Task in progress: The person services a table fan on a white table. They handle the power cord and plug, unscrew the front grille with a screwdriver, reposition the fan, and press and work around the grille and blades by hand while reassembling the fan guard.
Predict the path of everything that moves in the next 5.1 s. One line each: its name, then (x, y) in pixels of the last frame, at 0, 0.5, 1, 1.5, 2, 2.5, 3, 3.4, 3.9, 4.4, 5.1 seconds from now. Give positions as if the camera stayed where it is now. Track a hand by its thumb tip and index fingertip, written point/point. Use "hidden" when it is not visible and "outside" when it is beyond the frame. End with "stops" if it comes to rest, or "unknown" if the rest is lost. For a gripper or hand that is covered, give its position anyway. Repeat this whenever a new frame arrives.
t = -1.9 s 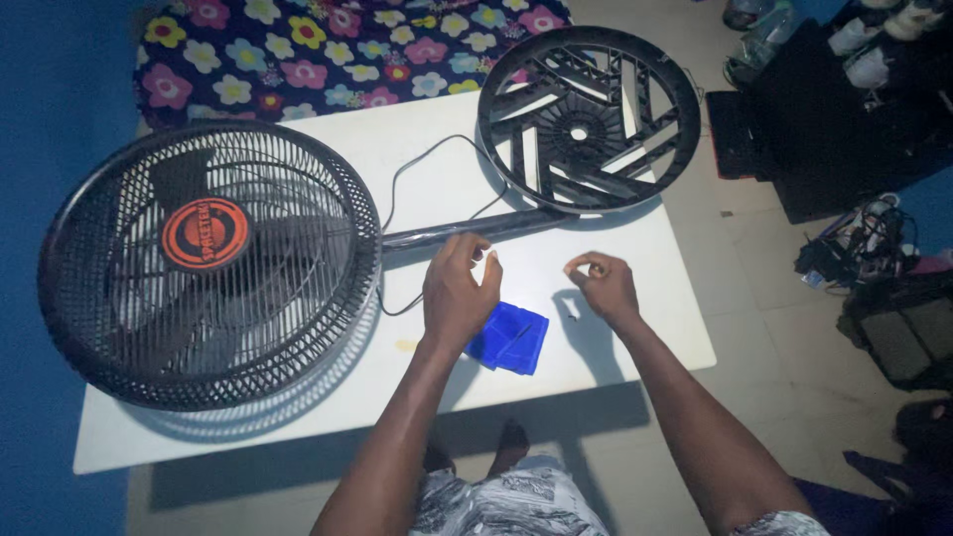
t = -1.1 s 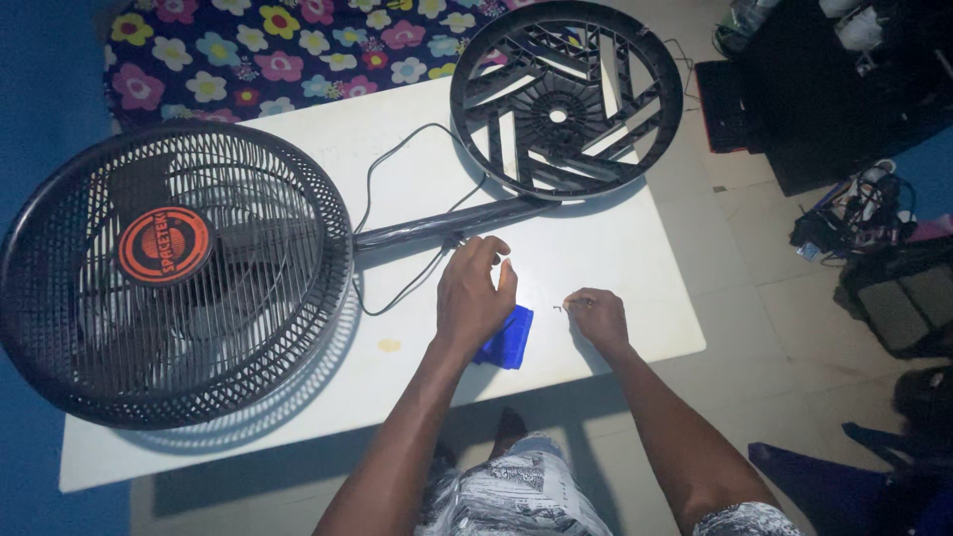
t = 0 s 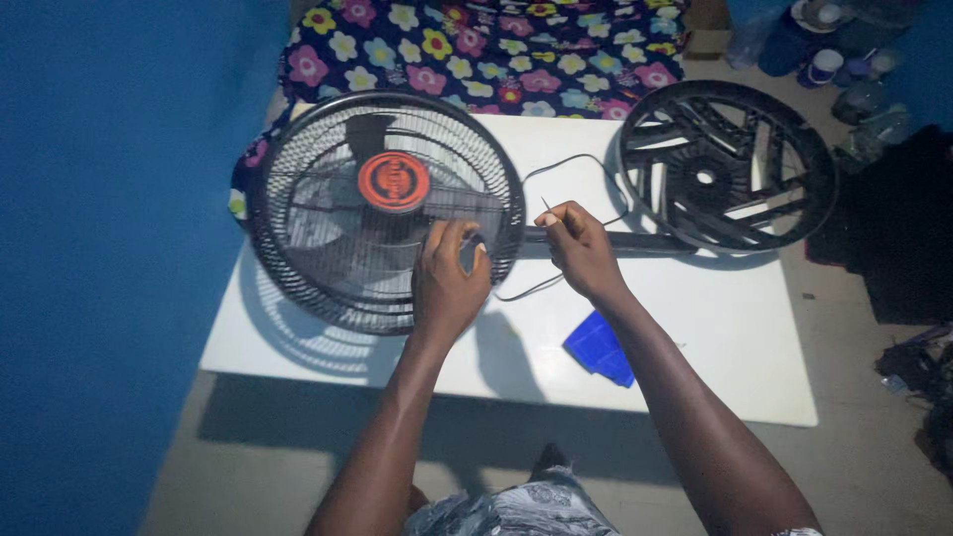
small yellow screwdriver: (549, 211) (481, 237) (657, 289) (715, 347) (711, 351) hidden hidden hidden (700, 342) stops
left hand: (480, 251)/(473, 228) (388, 261)/(382, 237) (583, 274)/(581, 249) (695, 279)/(691, 248) (701, 282)/(694, 249) (661, 289)/(656, 253) (598, 289)/(593, 251) (625, 279)/(618, 243) (673, 262)/(657, 227) (662, 247)/(645, 218) (655, 248)/(637, 222)
right hand: (545, 220)/(539, 227) (474, 239)/(472, 244) (652, 295)/(657, 289) (719, 351)/(728, 351) (716, 353)/(727, 351) (713, 332)/(724, 328) (671, 295)/(679, 293) (684, 277)/(689, 275) (676, 259)/(679, 257) (651, 263)/(652, 233) (655, 267)/(651, 251)

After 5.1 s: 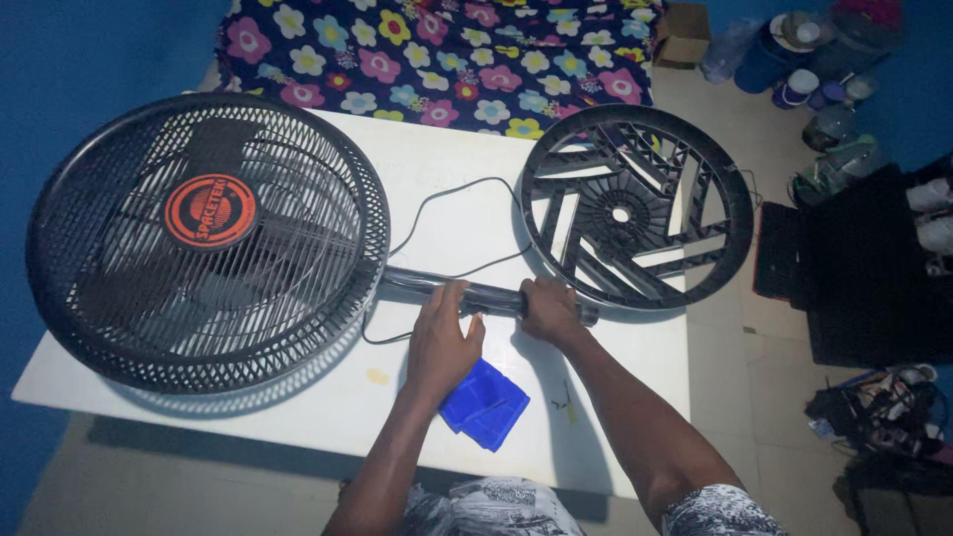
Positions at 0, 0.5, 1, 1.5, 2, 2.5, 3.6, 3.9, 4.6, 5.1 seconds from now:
black fan with grille and pole: (211, 246) (201, 240) (198, 244) (191, 244) (184, 239) (199, 236) (212, 217) (208, 226) (219, 223) (217, 226)
left hand: (479, 319)/(463, 284) (470, 328)/(457, 289) (432, 381)/(417, 341) (404, 416)/(377, 388) (394, 401)/(352, 394) (390, 402)/(356, 397) (209, 475)/(168, 455) (142, 479)/(124, 455) (36, 433)/(36, 422) (20, 266)/(14, 295)
right hand: (526, 317)/(525, 297) (520, 328)/(524, 311) (500, 395)/(511, 370) (455, 470)/(470, 445) (432, 495)/(448, 469) (423, 433)/(431, 414) (269, 365)/(325, 329) (246, 314)/(320, 296) (257, 228)/(324, 237) (268, 213)/(309, 231)

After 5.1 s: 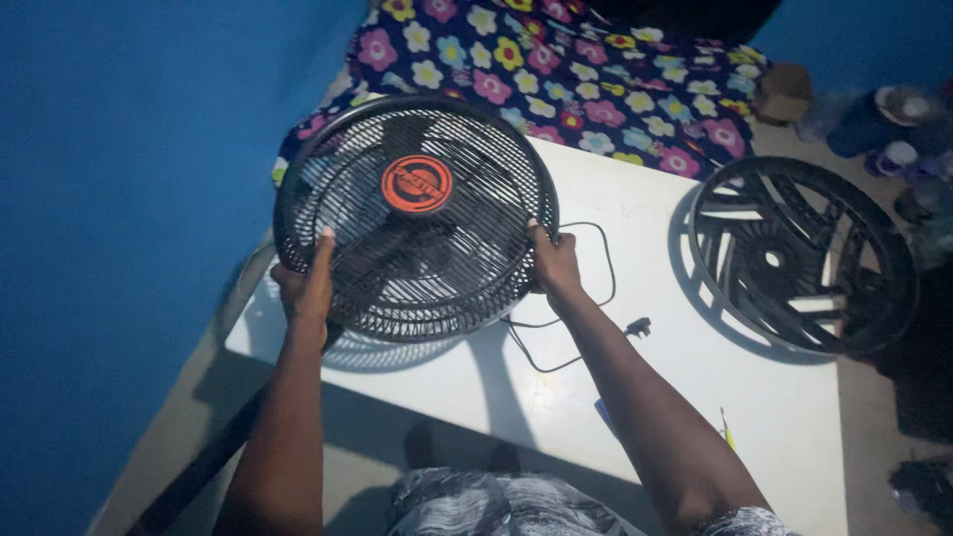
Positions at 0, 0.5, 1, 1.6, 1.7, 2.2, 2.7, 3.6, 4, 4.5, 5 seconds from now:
black fan with grille and pole: (415, 220) (415, 211) (411, 212) (412, 210) (414, 211) (448, 211) (478, 221) (474, 228) (478, 225) (478, 223) (528, 233)
left hand: (330, 234)/(294, 258) (306, 202)/(281, 205) (296, 182)/(268, 187) (299, 166)/(283, 163) (302, 164)/(288, 162) (341, 152)/(341, 153) (383, 161)/(376, 170) (379, 175)/(363, 195) (382, 175)/(370, 192) (380, 169)/(352, 169) (430, 172)/(407, 168)
right hand: (533, 218)/(544, 238) (534, 223)/(524, 258) (530, 212)/(523, 240) (539, 225)/(530, 238) (539, 228)/(534, 243) (574, 246)/(571, 260) (601, 265)/(603, 276) (531, 340)/(535, 323) (659, 231)/(627, 245) (599, 212)/(634, 215) (671, 231)/(688, 233)

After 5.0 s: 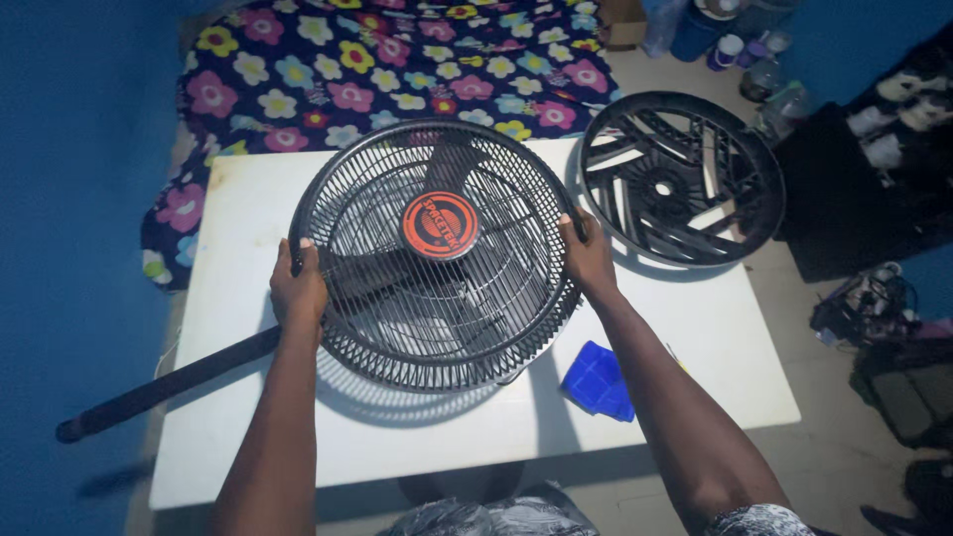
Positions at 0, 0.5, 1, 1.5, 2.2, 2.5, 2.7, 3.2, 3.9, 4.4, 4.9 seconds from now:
black fan with grille and pole: (435, 256) (496, 248) stops
black power cord with plug: (514, 377) (514, 377) (514, 377) (514, 377) (514, 377) (514, 377) (514, 377) (535, 376) (678, 322) (725, 284) (769, 224)
left hand: (309, 242)/(283, 241) (390, 214)/(363, 210) (398, 220)/(362, 212) (413, 232)/(366, 210) (452, 268)/(415, 226) (457, 298)/(425, 255) (479, 325)/(453, 277) (532, 368)/(514, 315) (667, 373)/(669, 336) (734, 329)/(727, 316) (822, 257)/(808, 248)
right hand: (563, 216)/(579, 208) (635, 226)/(646, 222) (635, 226)/(650, 221) (628, 222)/(648, 214) (663, 225)/(670, 218) (656, 293)/(658, 281) (606, 340)/(605, 323) (563, 380)/(558, 370) (764, 337)/(770, 330) (916, 274)/(917, 272) (903, 274)/(884, 275)

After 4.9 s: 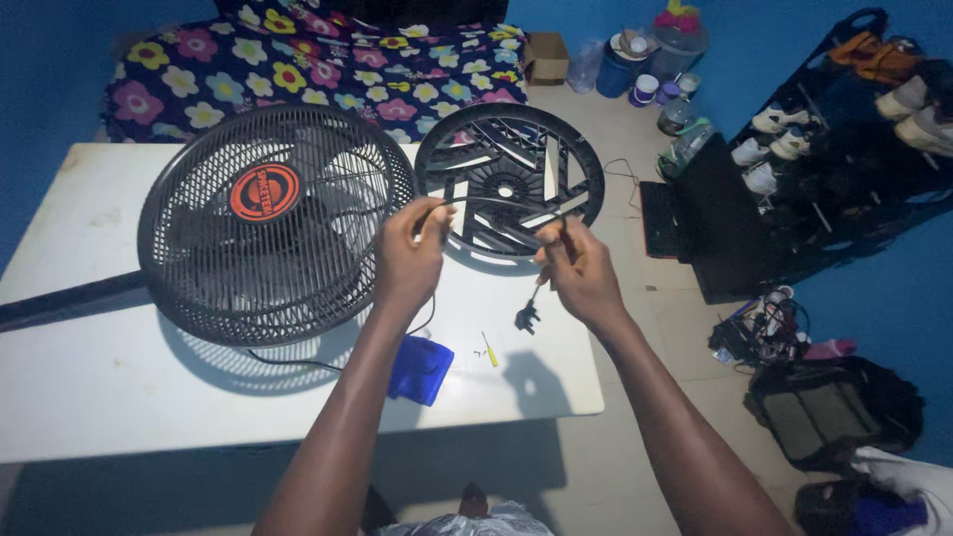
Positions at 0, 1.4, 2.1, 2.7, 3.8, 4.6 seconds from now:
black power cord with plug: (491, 203) (536, 222) (500, 251) (526, 282) (523, 274) (515, 294)
left hand: (441, 210)/(445, 205) (461, 239)/(468, 249) (487, 191)/(488, 192) (517, 192)/(501, 212) (485, 238)/(474, 266) (492, 277)/(488, 267)
right hand: (545, 235)/(540, 239) (593, 207)/(567, 197) (535, 249)/(500, 256) (515, 268)/(518, 269) (566, 189)/(563, 190) (583, 249)/(570, 256)

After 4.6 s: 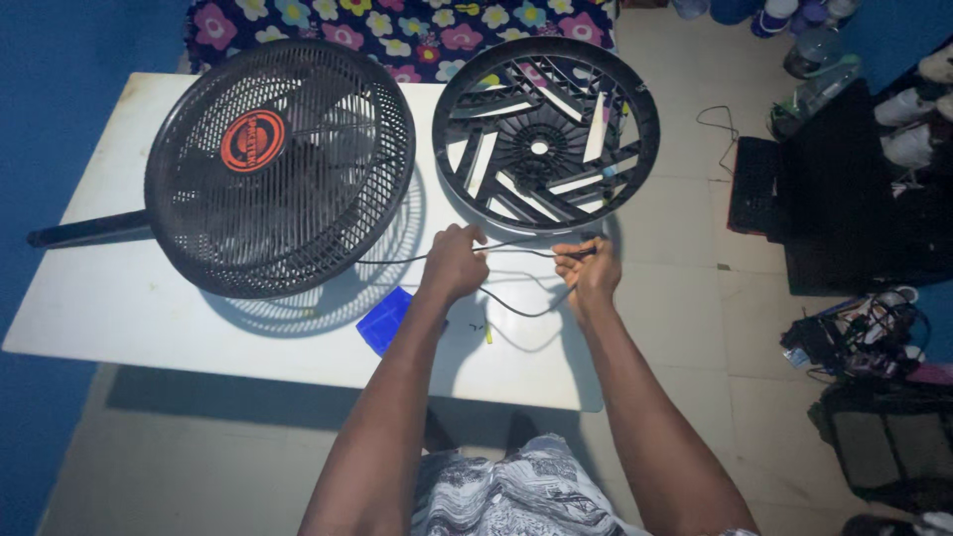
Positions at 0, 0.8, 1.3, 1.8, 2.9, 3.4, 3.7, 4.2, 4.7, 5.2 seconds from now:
small yellow screwdriver: (488, 331) (488, 331) (488, 331) (488, 331) (478, 336) (479, 324) (467, 328) (472, 339) stops
black power cord with plug: (521, 272) (503, 283) (500, 261) stops
left hand: (483, 255)/(482, 243) (447, 283)/(436, 270) (450, 288)/(439, 275) (414, 286)/(403, 266) (291, 316)/(288, 283) (400, 311)/(401, 286) (394, 308)/(394, 284) (385, 309)/(384, 284) (374, 314)/(375, 290) (362, 310)/(363, 287)
right hand: (602, 233)/(584, 239) (562, 275)/(545, 279) (536, 259)/(532, 265) (535, 274)/(537, 293) (475, 339)/(479, 334) (477, 328)/(478, 323) (471, 328)/(468, 326) (478, 335)/(474, 336) (470, 338)/(471, 340) (478, 341)/(466, 332)

